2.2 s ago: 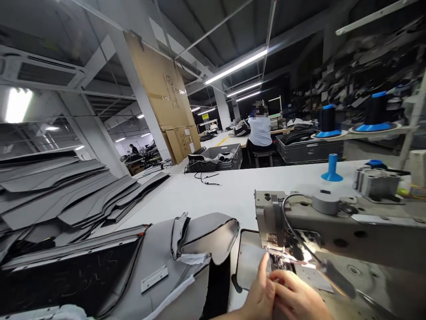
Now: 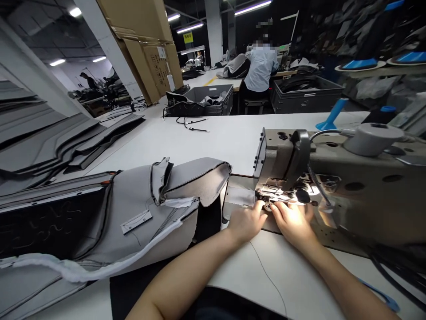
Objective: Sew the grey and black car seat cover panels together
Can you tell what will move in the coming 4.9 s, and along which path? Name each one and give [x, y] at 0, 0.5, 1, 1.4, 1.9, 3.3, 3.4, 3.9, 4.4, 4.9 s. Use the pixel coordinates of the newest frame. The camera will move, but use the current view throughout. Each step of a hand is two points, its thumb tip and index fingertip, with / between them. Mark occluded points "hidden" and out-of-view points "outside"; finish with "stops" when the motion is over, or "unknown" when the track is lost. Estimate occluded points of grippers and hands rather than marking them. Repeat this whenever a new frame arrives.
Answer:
blue thread snips: [381, 296] [381, 296] [381, 296] [381, 296] [381, 296] [283, 218] [281, 214] [272, 214] [274, 217] [305, 224]
dark sewing thread: [265, 269] [265, 269] [264, 269] [264, 270] [265, 272] [253, 250] [253, 251] [251, 249] [244, 235] [243, 234]
left hand: [264, 216]/[261, 203] [251, 206]/[259, 195] [253, 205]/[264, 198] [257, 213]/[263, 205] [258, 216]/[264, 205] [251, 203]/[248, 208] [254, 205]/[249, 209] [252, 201]/[249, 206] [245, 190]/[245, 196] [245, 189]/[244, 196]
right hand: [273, 205]/[272, 211] [272, 194]/[267, 193] unknown

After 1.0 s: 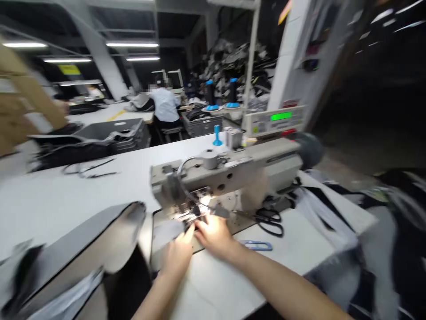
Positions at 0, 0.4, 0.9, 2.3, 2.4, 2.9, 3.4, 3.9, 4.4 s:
blue thread snips: [257, 245] [257, 245] [257, 245] [205, 239] [203, 237] [197, 242] [200, 243] [224, 231] [223, 227]
dark sewing thread: [209, 308] [209, 308] [210, 310] [194, 295] [195, 295] [193, 295] [185, 282] stops
left hand: [183, 241]/[193, 226] [189, 248]/[194, 234] [191, 250]/[195, 233] [181, 240]/[181, 247] [185, 241]/[183, 248] [182, 237]/[182, 245] [174, 229]/[177, 235] stops

